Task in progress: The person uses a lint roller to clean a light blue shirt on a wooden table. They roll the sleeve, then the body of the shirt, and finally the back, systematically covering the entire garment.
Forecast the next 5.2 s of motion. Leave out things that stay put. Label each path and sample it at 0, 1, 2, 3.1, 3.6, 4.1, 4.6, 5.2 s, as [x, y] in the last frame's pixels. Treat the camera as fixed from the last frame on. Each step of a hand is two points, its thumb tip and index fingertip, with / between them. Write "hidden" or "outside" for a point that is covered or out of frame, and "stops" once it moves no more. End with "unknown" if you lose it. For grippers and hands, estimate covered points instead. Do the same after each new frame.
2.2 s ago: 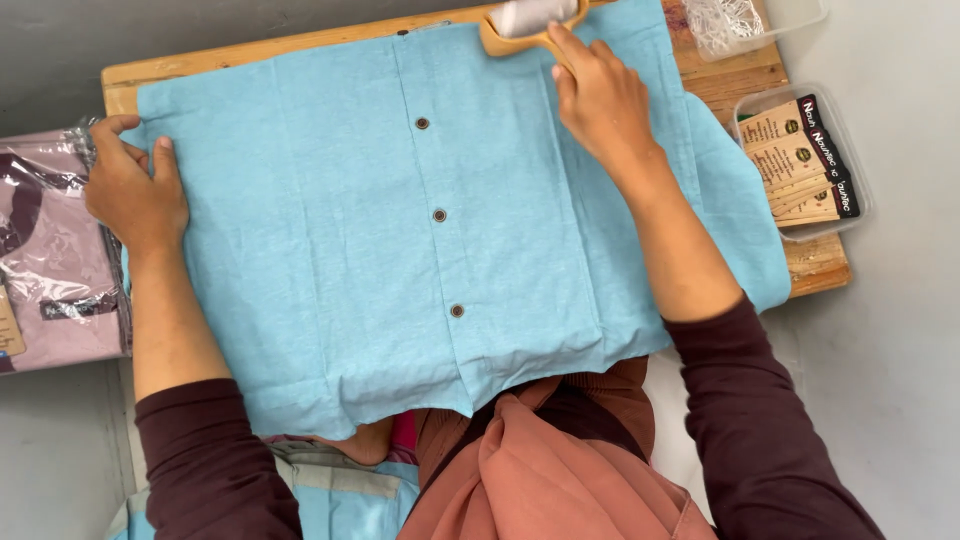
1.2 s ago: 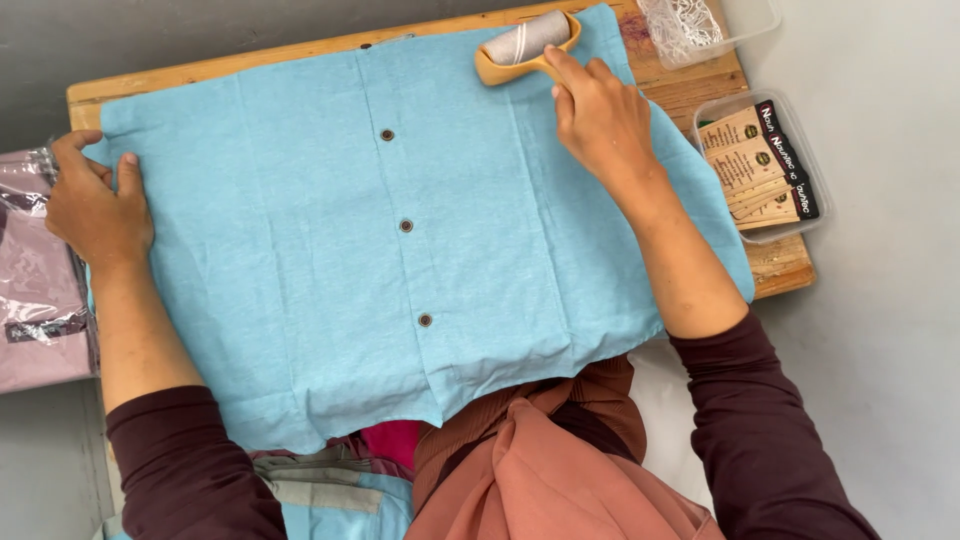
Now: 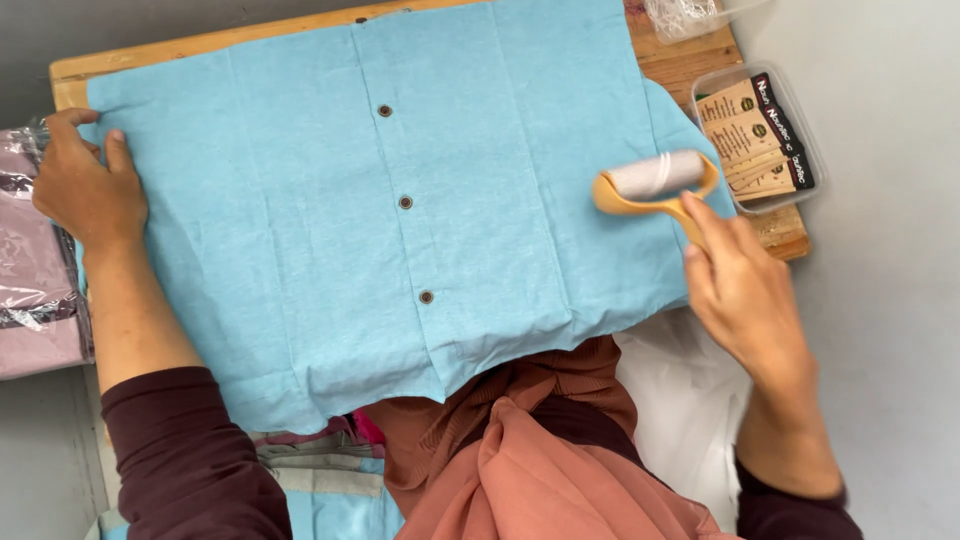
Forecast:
lint roller with yellow handle: [660, 189] [492, 182] [508, 235] [128, 292] [361, 157] [204, 151] [179, 60] [525, 34]
left hand: [111, 137]/[89, 120] [113, 134]/[98, 123] [62, 256]/[33, 222] [151, 400]/[131, 400] [156, 325]/[128, 315] [142, 320]/[133, 308] [42, 79]/[61, 75] [118, 92]/[102, 104]
right hand: [690, 244]/[681, 191] [557, 196]/[539, 164] [588, 247]/[547, 226] [202, 277]/[166, 286] [411, 147]/[381, 142] [259, 138]/[229, 136] [237, 55]/[205, 43] [589, 27]/[560, 11]

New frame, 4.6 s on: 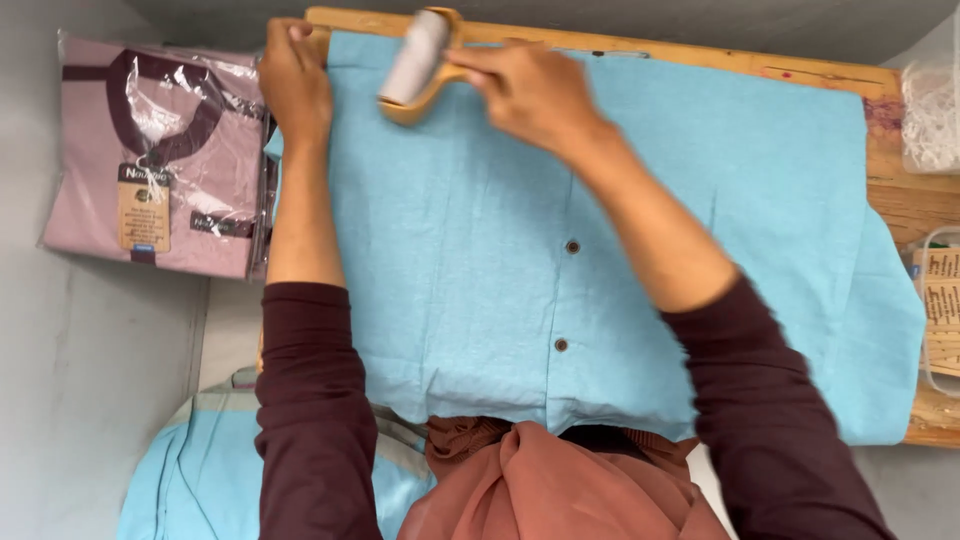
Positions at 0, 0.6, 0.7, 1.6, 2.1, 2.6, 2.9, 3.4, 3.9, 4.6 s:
lint roller with yellow handle: [426, 66] [757, 131] [830, 170] [716, 385] [917, 374] [815, 295] [844, 288] [782, 249] [659, 411] [456, 379]
left hand: [293, 34]/[306, 34] [337, 53]/[322, 62] [334, 53]/[317, 66] [307, 142]/[287, 156] [344, 338]/[303, 303] [374, 310]/[340, 262] [387, 294]/[355, 245] [333, 333]/[296, 315] [321, 338]/[300, 349] [271, 367]/[254, 352]
right hand: [478, 75]/[452, 55] [837, 151]/[810, 123] [916, 192]/[885, 168] [800, 427]/[768, 398] [931, 443]/outside [817, 349]/[849, 356] [836, 344]/[864, 356] [800, 311]/[813, 277] [719, 452]/[708, 431] [507, 391]/[475, 376]

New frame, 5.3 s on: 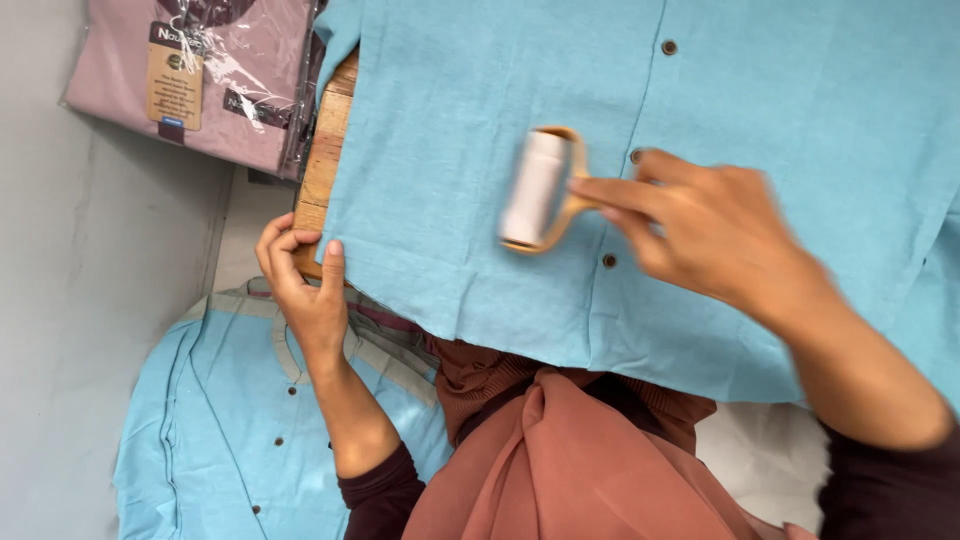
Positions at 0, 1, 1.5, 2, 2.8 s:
lint roller with yellow handle: [550, 191] [374, 41] [636, 29] outside [864, 410]
left hand: [332, 242]/[317, 237] [315, 245]/[324, 222] [308, 29]/[320, 9] outside outside
right hand: [611, 214]/[575, 185] [425, 63]/[396, 36] [723, 32]/[685, 10] outside [921, 504]/[917, 451]

